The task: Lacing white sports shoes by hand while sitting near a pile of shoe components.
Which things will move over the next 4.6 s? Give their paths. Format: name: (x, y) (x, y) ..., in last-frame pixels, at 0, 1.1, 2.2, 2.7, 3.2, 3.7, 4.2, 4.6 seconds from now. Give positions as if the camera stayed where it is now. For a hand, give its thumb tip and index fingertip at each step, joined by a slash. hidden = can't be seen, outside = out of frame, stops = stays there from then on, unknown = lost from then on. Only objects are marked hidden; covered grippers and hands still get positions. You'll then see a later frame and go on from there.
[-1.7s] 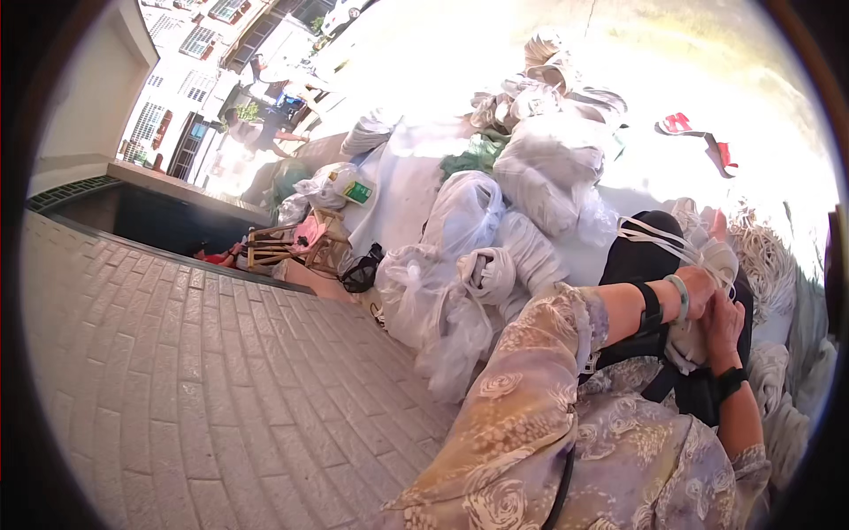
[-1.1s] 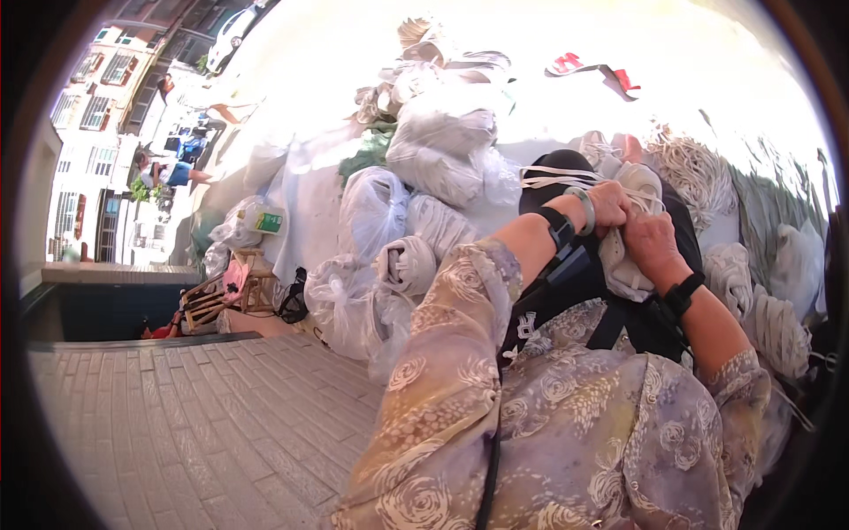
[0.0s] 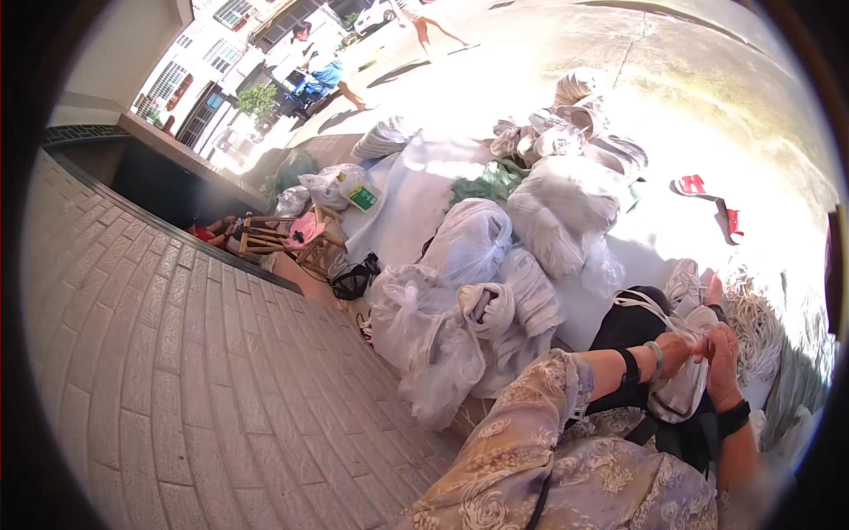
white flat shoelace: (661, 314) (701, 339) (695, 350) (695, 355) (691, 376) (704, 335) (706, 342) (706, 342)
left hand: (678, 361)/(680, 355) (684, 335)/(689, 323) (700, 320)/(691, 335) (692, 336)/(687, 327) (675, 354)/(685, 327) (693, 350)/(693, 344) (700, 358)/(699, 305) (696, 371)/(696, 302)
right hand: (716, 332)/(713, 349) (703, 375)/(709, 372) (692, 395)/(699, 397) (690, 414)/(694, 418) (694, 488)/(700, 491) (693, 364)/(706, 349) (691, 377)/(709, 357) (697, 376)/(709, 363)

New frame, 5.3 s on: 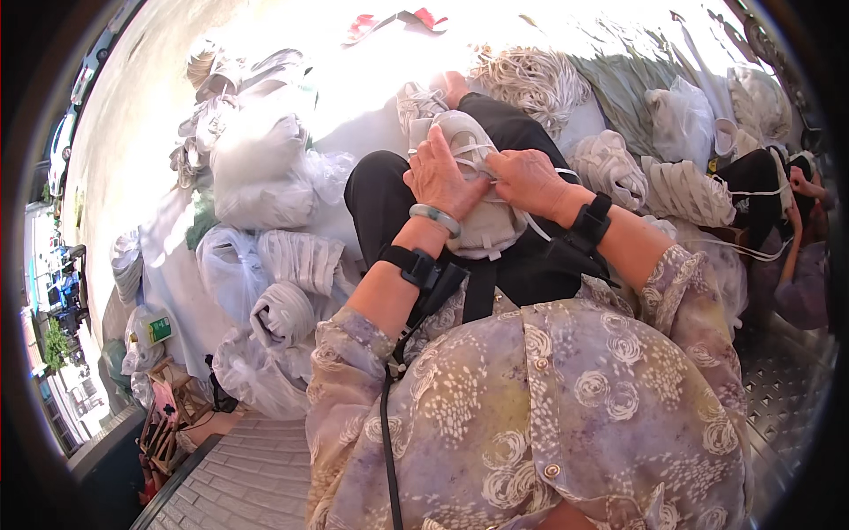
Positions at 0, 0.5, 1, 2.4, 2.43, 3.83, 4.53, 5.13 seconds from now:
left hand: (487, 179)/(431, 126) (482, 179)/(437, 128) (486, 175)/(439, 129) (487, 177)/(433, 130) (486, 177)/(434, 129) (477, 180)/(439, 127) (485, 176)/(482, 171) (306, 300)/(301, 308)
right hand: (498, 184)/(498, 174) (497, 184)/(494, 166) (497, 188)/(496, 173) (494, 182)/(498, 172) (495, 182)/(499, 172) (504, 180)/(499, 176) (500, 174)/(495, 174) (491, 180)/(488, 155)

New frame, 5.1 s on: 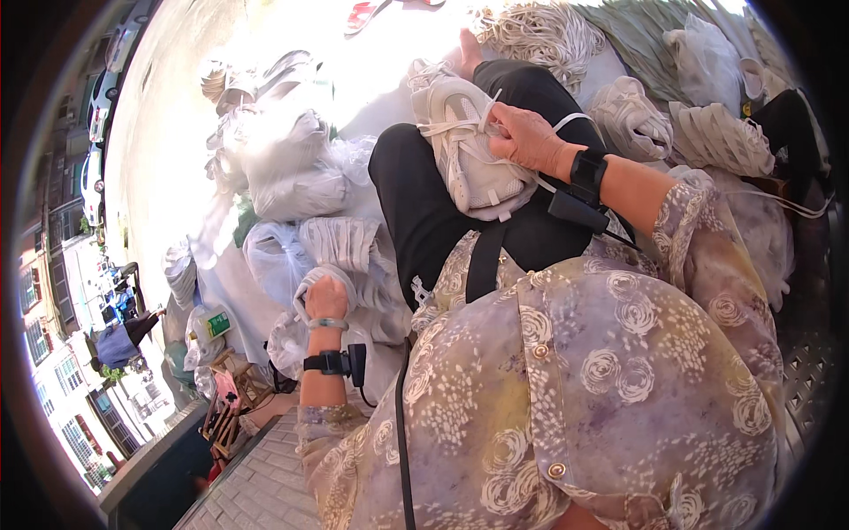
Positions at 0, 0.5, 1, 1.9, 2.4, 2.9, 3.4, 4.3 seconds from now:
white sports shoe upper: (474, 150) (456, 153) (457, 152) (454, 151) (440, 154) (447, 147) (450, 145) (451, 169)
white flat shoelace: (464, 127) (453, 125) (450, 136) (476, 141) (449, 144) (454, 130) (449, 162) (468, 133)
left hand: (338, 279)/(334, 286) (449, 211)/(430, 196) (447, 210)/(434, 183) (473, 140)/(466, 143) (463, 178)/(464, 177) (469, 153)/(470, 154) (293, 311)/(292, 314) (434, 120)/(440, 128)
right hand: (494, 142)/(488, 117) (492, 163)/(486, 123) (482, 169)/(476, 135) (486, 143)/(483, 145) (478, 162)/(486, 143) (489, 139)/(502, 132) (487, 145)/(498, 134) (534, 82)/(532, 97)

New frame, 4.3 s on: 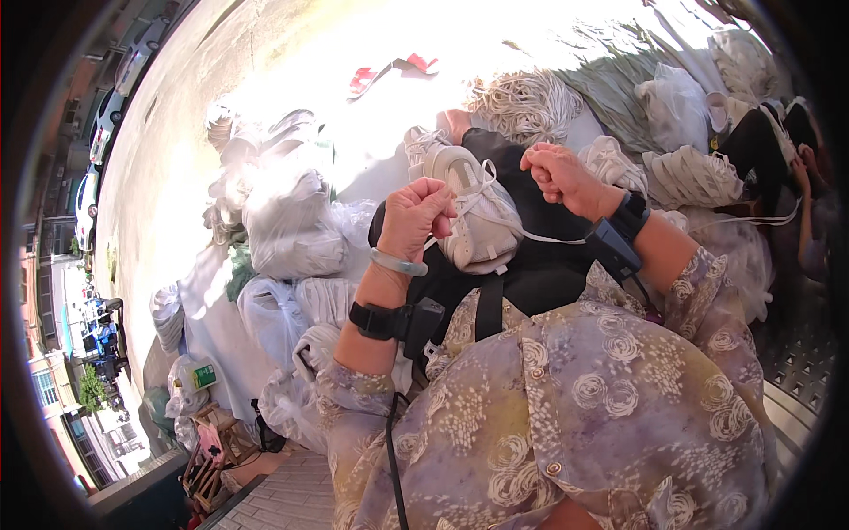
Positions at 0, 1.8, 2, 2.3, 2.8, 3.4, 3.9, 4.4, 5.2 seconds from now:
white flat shoelace: (474, 199) (533, 83) (538, 87) (531, 90) (520, 223) (514, 167) (467, 204) (457, 200) (475, 195)
left hand: (446, 187)/(450, 194) (538, 134)/(543, 136) (539, 140)/(544, 143) (527, 139)/(534, 147) (533, 241)/(516, 261) (544, 266)/(535, 265) (552, 260)/(536, 267) (550, 249)/(531, 264) (538, 255)/(520, 268)

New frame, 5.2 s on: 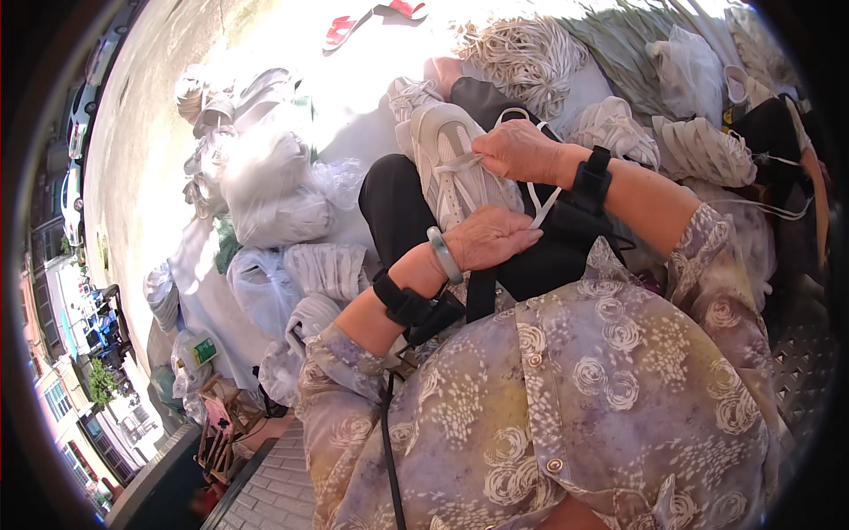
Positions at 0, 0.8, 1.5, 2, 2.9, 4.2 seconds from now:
left hand: (538, 234)/(517, 244) (532, 220)/(516, 234) (524, 210)/(515, 227) (520, 206)/(511, 221) (510, 210)/(501, 216) (499, 208)/(491, 208)
right hand: (489, 157)/(489, 153) (486, 155)/(485, 148) (487, 146)/(488, 140) (485, 151)/(474, 151) (482, 153)/(472, 150) (471, 160)/(462, 163)

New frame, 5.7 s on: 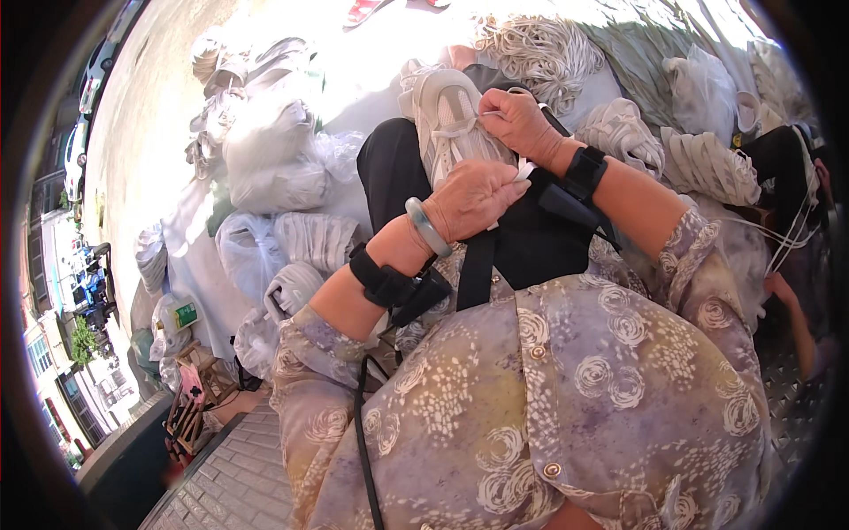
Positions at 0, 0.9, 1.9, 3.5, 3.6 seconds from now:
white flat shoelace: (464, 129) (457, 130) (466, 128) (506, 157) (505, 154)
left hand: (522, 190)/(507, 197) (524, 174)/(522, 205) (542, 216)/(517, 222) (466, 242)/(466, 221) (444, 240)/(444, 219)
right hand: (484, 117)/(485, 114) (452, 106)/(463, 100) (494, 128)/(494, 124) (575, 154)/(575, 151) (584, 149)/(584, 147)

